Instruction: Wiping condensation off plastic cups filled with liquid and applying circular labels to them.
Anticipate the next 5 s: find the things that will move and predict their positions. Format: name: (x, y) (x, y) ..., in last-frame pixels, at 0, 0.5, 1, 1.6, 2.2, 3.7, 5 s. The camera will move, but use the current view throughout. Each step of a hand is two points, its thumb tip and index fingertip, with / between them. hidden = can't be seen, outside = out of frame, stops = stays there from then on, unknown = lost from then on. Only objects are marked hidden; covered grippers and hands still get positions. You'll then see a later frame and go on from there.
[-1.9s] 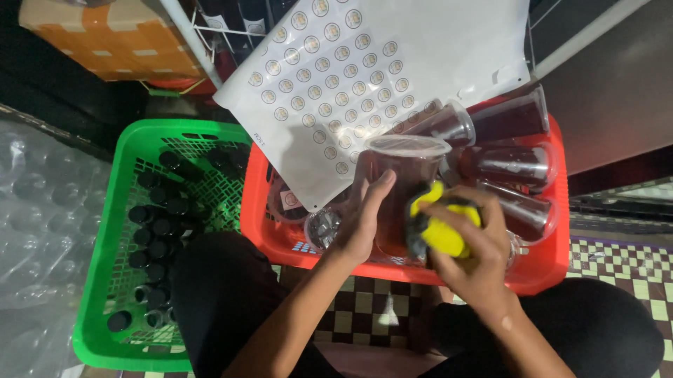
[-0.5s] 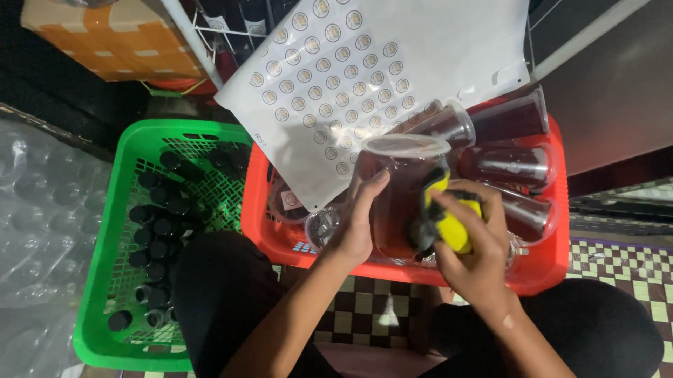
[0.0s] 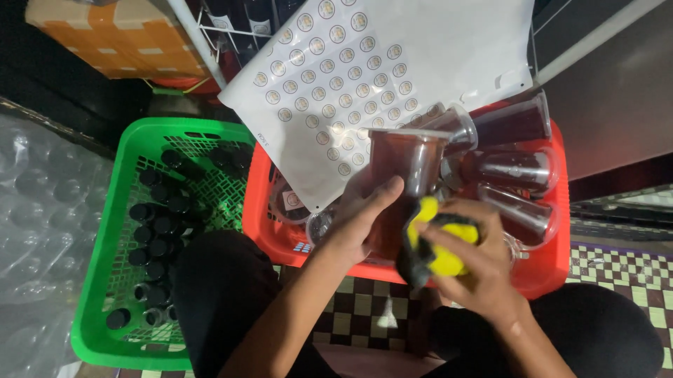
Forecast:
yellow and gray cloth: (435, 243) (438, 225) (444, 219) (449, 218) (444, 225) (426, 237) (442, 232)
left hand: (401, 180)/(406, 162) (395, 181)/(399, 165) (412, 176)/(390, 158) (397, 187)/(385, 178) (406, 187)/(395, 153) (390, 180)/(392, 183) (398, 182)/(399, 167)
right hand: (431, 253)/(427, 221) (432, 246)/(427, 207) (434, 231)/(438, 190) (441, 226)/(450, 183) (444, 234)/(438, 195) (431, 248)/(420, 214) (441, 244)/(434, 206)

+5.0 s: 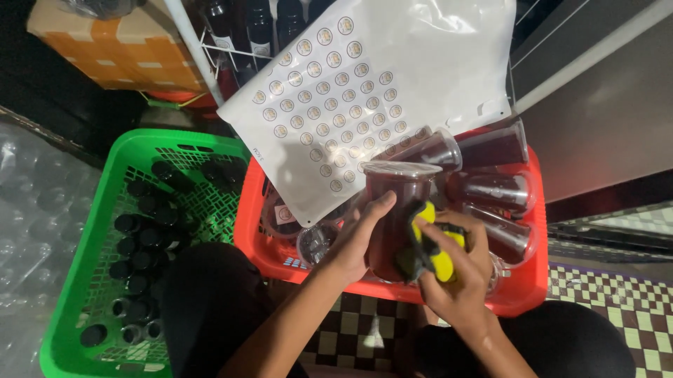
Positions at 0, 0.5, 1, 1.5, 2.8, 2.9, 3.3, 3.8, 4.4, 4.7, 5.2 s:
sealed plastic cup of dark drink: (397, 218) (380, 208) (375, 216) (390, 219) (378, 209) (385, 216) (380, 213) (380, 213) (383, 210) (384, 211) (399, 211)
yellow and gray cloth: (431, 246) (387, 262) (419, 241) (429, 229) (403, 258) (424, 251) (420, 246) (420, 246) (421, 245) (422, 245) (432, 243)
left hand: (390, 197)/(391, 184) (376, 184)/(381, 175) (359, 183)/(386, 176) (377, 189)/(380, 181) (353, 189)/(366, 178) (362, 183)/(395, 179) (353, 179)/(382, 171) (352, 180)/(381, 174) (365, 190)/(375, 169) (365, 189)/(374, 166) (396, 193)/(389, 162)
right hand: (430, 257)/(424, 220) (386, 274)/(384, 242) (411, 249)/(411, 221) (425, 242)/(426, 203) (399, 266)/(397, 235) (421, 248)/(415, 222) (418, 240)/(410, 243) (417, 239)/(410, 242) (418, 237)/(411, 242) (419, 238)/(413, 244) (433, 238)/(425, 242)

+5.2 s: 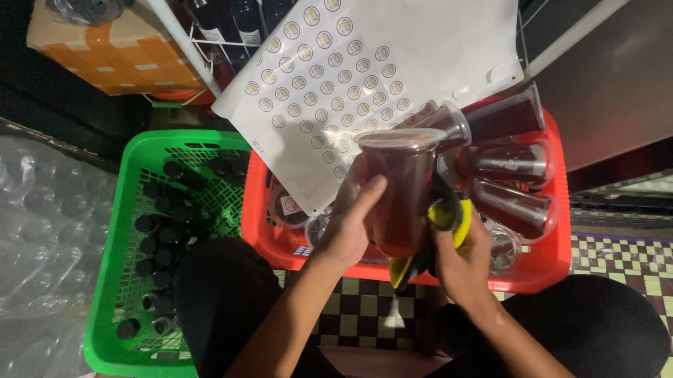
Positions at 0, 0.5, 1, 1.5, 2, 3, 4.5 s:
sealed plastic cup of dark drink: (400, 193) (388, 195) (388, 197) (374, 189) (373, 193) (365, 177) (400, 191)
yellow and gray cloth: (439, 224) (428, 231) (435, 230) (402, 257) (421, 240) (402, 244) (433, 232)
left hand: (393, 175)/(387, 143) (390, 179)/(397, 159) (373, 179)/(386, 163) (364, 172)/(391, 152) (351, 166)/(383, 146) (328, 159)/(378, 146) (392, 188)/(384, 164)
right hand: (439, 218)/(432, 223) (427, 231)/(422, 201) (429, 224)/(428, 189) (387, 272)/(384, 244) (420, 232)/(417, 199) (407, 242)/(407, 219) (432, 230)/(454, 179)

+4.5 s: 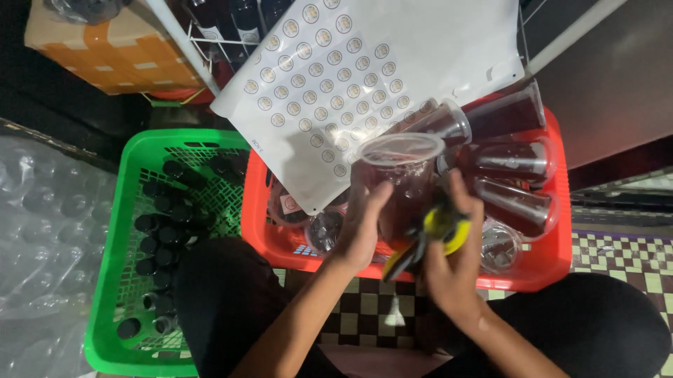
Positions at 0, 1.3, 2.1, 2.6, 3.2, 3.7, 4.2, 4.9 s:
sealed plastic cup of dark drink: (401, 191) (378, 191) (369, 185) (377, 182) (370, 182) (381, 177) (399, 181) (397, 194)
yellow and gray cloth: (434, 232) (382, 245) (412, 242) (420, 236) (421, 233) (425, 230) (430, 224) (408, 228)
left hand: (393, 188)/(385, 164) (359, 165)/(351, 149) (358, 173)/(362, 160) (351, 173)/(377, 165) (370, 180)/(369, 166) (356, 170)/(368, 144) (391, 180)/(381, 145) (375, 170)/(401, 160)
right hand: (433, 230)/(456, 179) (375, 261)/(380, 227) (413, 255)/(407, 228) (402, 247)/(414, 217) (412, 236)/(413, 196) (429, 218)/(432, 187) (428, 230)/(435, 189) (403, 244)/(412, 203)

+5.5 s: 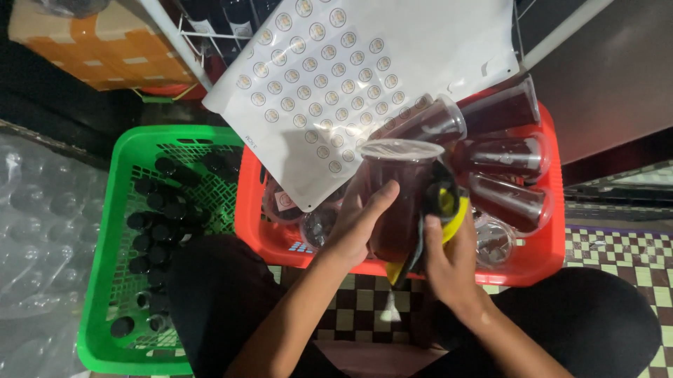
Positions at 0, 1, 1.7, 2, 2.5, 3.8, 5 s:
sealed plastic cup of dark drink: (397, 202) (378, 187) (389, 192) (374, 189) (365, 182) (377, 189) (391, 193)
yellow and gray cloth: (436, 216) (396, 227) (432, 221) (416, 227) (404, 244) (417, 223) (414, 217)
left hand: (409, 183)/(404, 165) (369, 169)/(361, 157) (377, 170)/(368, 152) (340, 164)/(355, 150) (335, 162)/(373, 150) (378, 183)/(359, 156) (389, 172)/(384, 147)
right hand: (433, 216)/(429, 195) (391, 245)/(395, 206) (437, 202)/(425, 209) (427, 218)/(399, 219) (389, 243)/(382, 240) (411, 224)/(412, 209) (415, 233)/(425, 184)

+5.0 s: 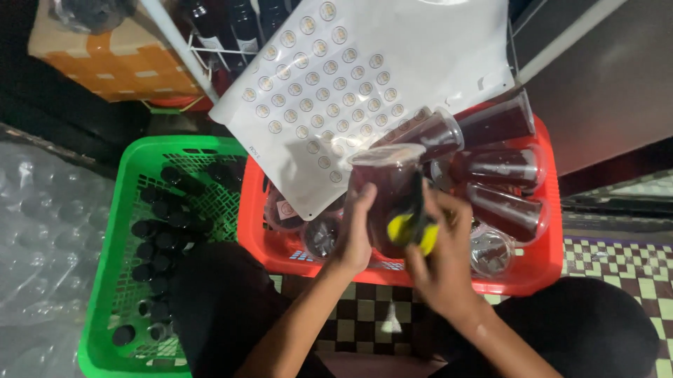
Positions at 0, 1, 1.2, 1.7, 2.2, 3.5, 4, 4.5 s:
sealed plastic cup of dark drink: (389, 200) (404, 200) (408, 207) (372, 194) (388, 203) (367, 199) (375, 203) (376, 200)
yellow and gray cloth: (412, 224) (440, 215) (449, 211) (375, 241) (429, 220) (410, 194) (423, 197) (431, 191)
left hand: (387, 179)/(383, 155) (390, 192)/(388, 173) (414, 205)/(400, 169) (367, 175)/(366, 160) (392, 181)/(388, 174) (384, 208)/(396, 162) (381, 214)/(408, 167) (388, 200)/(417, 169)
right hand: (414, 240)/(422, 191) (441, 216)/(446, 191) (453, 203)/(439, 192) (374, 264)/(372, 230) (433, 225)/(423, 196) (412, 231)/(411, 177) (426, 212)/(416, 177) (433, 207)/(426, 170)

